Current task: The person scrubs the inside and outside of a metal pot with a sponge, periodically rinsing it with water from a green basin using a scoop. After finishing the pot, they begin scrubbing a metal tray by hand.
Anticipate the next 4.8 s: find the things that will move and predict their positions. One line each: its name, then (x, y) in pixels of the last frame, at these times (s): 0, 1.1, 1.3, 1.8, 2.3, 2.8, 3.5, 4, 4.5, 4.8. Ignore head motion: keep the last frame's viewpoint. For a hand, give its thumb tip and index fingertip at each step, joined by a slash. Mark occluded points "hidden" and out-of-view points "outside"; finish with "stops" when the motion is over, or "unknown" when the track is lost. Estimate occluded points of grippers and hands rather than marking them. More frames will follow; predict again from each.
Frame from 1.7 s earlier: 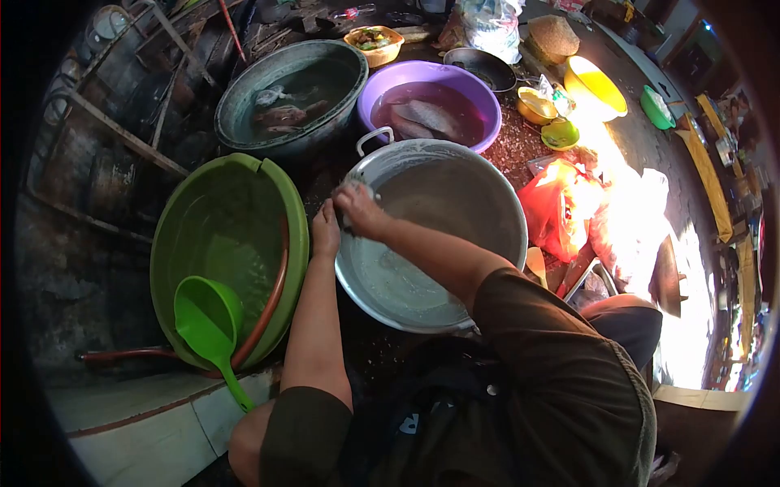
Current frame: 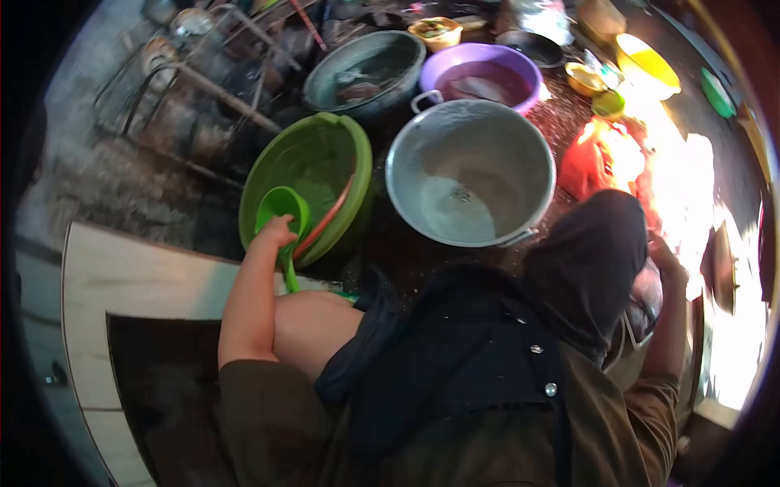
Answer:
large metal pot: (470, 174) (470, 174) (470, 174) (470, 174) (468, 173) (465, 173) (437, 170) (439, 174) (473, 165) (482, 162)
green plastic water scoop: (283, 217) (283, 184) (307, 187) (298, 162) (308, 98) (276, 156) (244, 213) stops
orange rubber hose: (324, 222) (324, 222) (324, 222) (324, 222) (324, 222) (324, 222) (349, 229) (367, 234) (373, 230) (381, 215)
left hand: (297, 239)/(290, 219) (290, 212)/(283, 212) (315, 211)/(309, 217) (318, 196)/(315, 199) (336, 137)/(330, 136) (281, 187)/(275, 187) (360, 233)/(355, 216) (356, 237)/(353, 224) (363, 235)/(360, 229) (361, 232)/(363, 224)
right hand: (644, 242)/(637, 234) (439, 212)/(433, 204) (420, 211)/(416, 203) (386, 175)/(389, 170) (400, 131)/(400, 130) (393, 217)/(406, 208) (412, 174)/(412, 162) (481, 143)/(477, 130) (538, 147)/(529, 142) (539, 147)/(538, 144)

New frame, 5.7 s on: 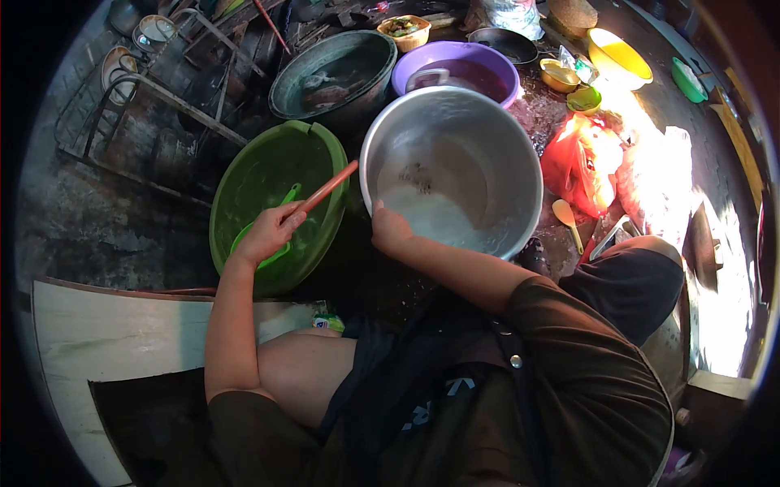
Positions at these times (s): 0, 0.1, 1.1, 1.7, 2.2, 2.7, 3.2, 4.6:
orange rubber hose: (319, 195) (319, 194) (324, 160) (345, 134) (362, 134) (361, 124) (371, 128) (433, 191)
left hand: (306, 218)/(310, 207) (307, 215)/(310, 205) (328, 190)/(331, 182) (347, 182)/(352, 170) (360, 184)/(362, 170) (362, 177)/(362, 164) (371, 179)/(372, 165) (423, 222)/(431, 207)
right hand: (380, 227)/(380, 213) (384, 229)/(383, 222) (386, 129)/(383, 126) (447, 111)/(446, 114) (441, 118)/(446, 109) (440, 108)/(446, 106) (427, 126)/(424, 109) (519, 229)/(518, 222)

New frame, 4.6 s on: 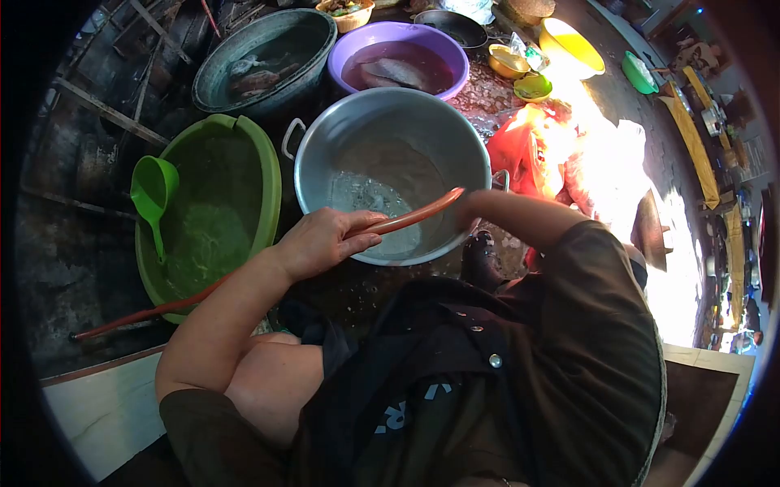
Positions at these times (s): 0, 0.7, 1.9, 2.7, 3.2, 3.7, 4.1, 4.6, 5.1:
orange rubber hose: (402, 220) (421, 211) (401, 208) (359, 201) (340, 219) (365, 248) (365, 233) (336, 138) (362, 142)
left hand: (380, 243)/(386, 221) (391, 233)/(398, 208) (384, 224)/(387, 208) (349, 218)/(343, 217) (335, 233)/(325, 235) (354, 257)/(347, 254) (351, 246)/(349, 240) (323, 170)/(319, 152) (344, 173)/(343, 152)
right hand: (469, 225)/(467, 216) (475, 183)/(470, 171) (455, 206)/(455, 198) (350, 217)/(345, 211) (392, 247)/(394, 251) (436, 249)/(430, 244) (364, 260)/(357, 253) (418, 146)/(418, 146) (388, 93)/(393, 95)

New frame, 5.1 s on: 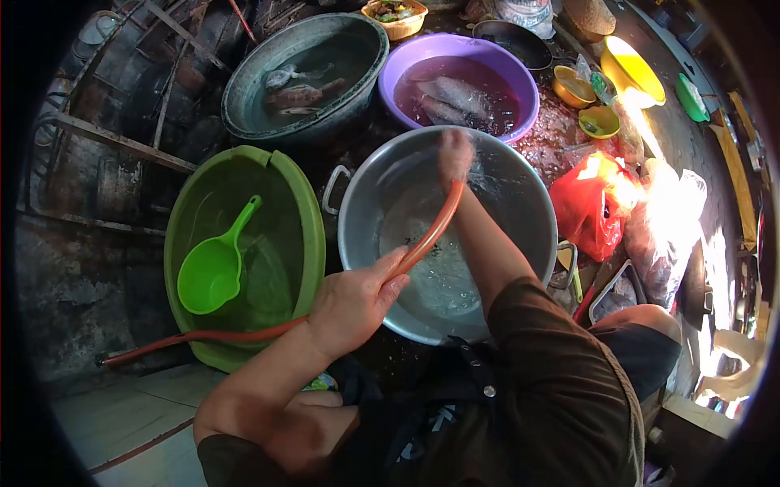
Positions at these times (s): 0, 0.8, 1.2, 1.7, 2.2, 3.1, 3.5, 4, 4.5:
large metal pot: (447, 235) (447, 235) (447, 235) (456, 245) (470, 278) (499, 246) (499, 237) (501, 239) (485, 265)
orange rubber hose: (429, 239) (442, 284) (441, 330) (433, 401) (448, 486) (466, 441) (425, 445) (250, 307) (277, 327)
left hand: (405, 282)/(404, 249) (410, 316)/(415, 292) (415, 350)/(421, 332) (403, 401)/(409, 380) (384, 445)/(394, 409) (401, 368)/(394, 332) (368, 364)/(360, 323) (254, 270)/(246, 266) (292, 273)/(275, 245)
right hand: (452, 133)/(456, 133) (434, 221)/(432, 207) (460, 300)/(454, 294) (434, 340)/(425, 328) (441, 315)/(434, 292) (574, 218)/(585, 194) (577, 207)/(584, 189) (577, 223)/(573, 199) (583, 267)/(571, 227)

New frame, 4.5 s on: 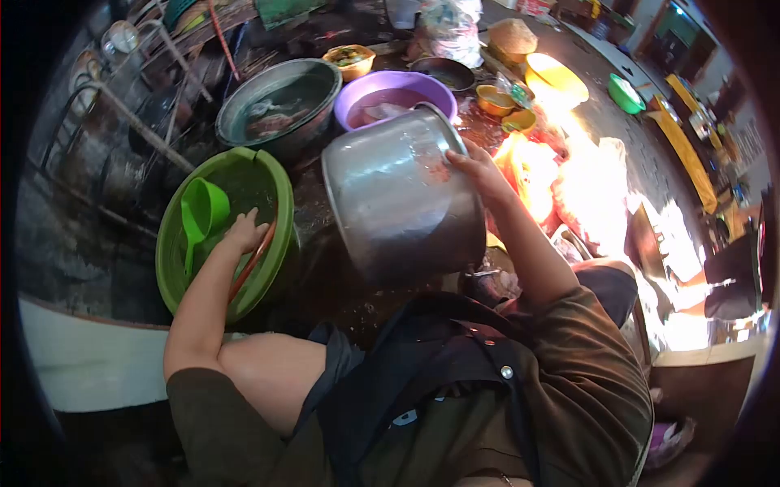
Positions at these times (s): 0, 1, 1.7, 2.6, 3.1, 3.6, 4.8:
large metal pot: (405, 197) (419, 210) (410, 220) (398, 218) (402, 223) (402, 221) (416, 207)
green plastic water scoop: (202, 211) (202, 211) (189, 219) (177, 225) (180, 198) (229, 211) (302, 72)
left hand: (267, 226)/(256, 209) (192, 200)/(181, 190) (211, 242)/(207, 259) (197, 252)/(199, 256) (193, 238)/(190, 236) (239, 246)/(233, 243) (221, 144)/(214, 148)
right hand: (452, 153)/(444, 141) (400, 164)/(386, 152) (387, 170)/(376, 169) (383, 174)/(373, 167) stops

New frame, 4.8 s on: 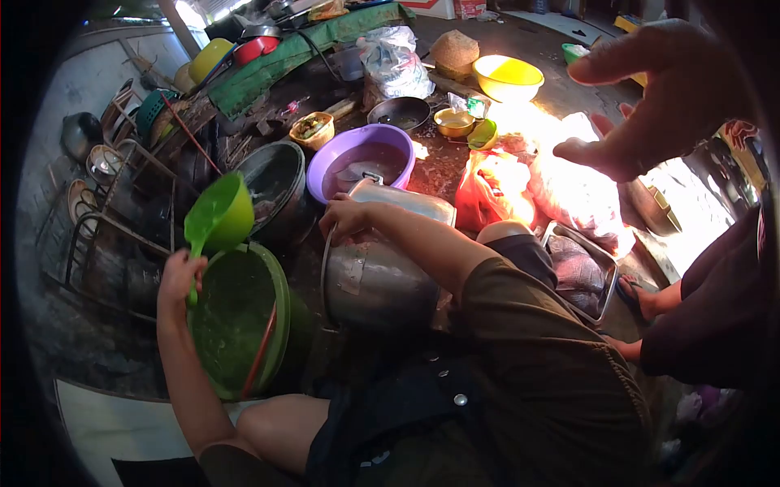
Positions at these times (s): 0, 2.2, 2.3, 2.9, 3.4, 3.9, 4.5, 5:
large metal pot: (384, 262) (389, 254) (390, 255) (386, 244) (359, 274) (349, 265) stops
dark green scrubbing sponge: hidden (561, 332) (561, 332) (561, 332) hidden hidden (337, 218) (322, 187)
left hand: (203, 261)/(200, 264) outside outside (343, 231)/(344, 242) (301, 247)/(306, 252) (295, 227)/(299, 230) (297, 220)/(299, 220) (288, 227)/(291, 228)
right hand: (339, 243)/(331, 240) (343, 251)/(330, 237) (344, 244)/(330, 228) (556, 289)/(554, 283) (545, 343)/(546, 327) (547, 284)/(540, 271) (353, 210)/(336, 197) (315, 199)/(325, 187)

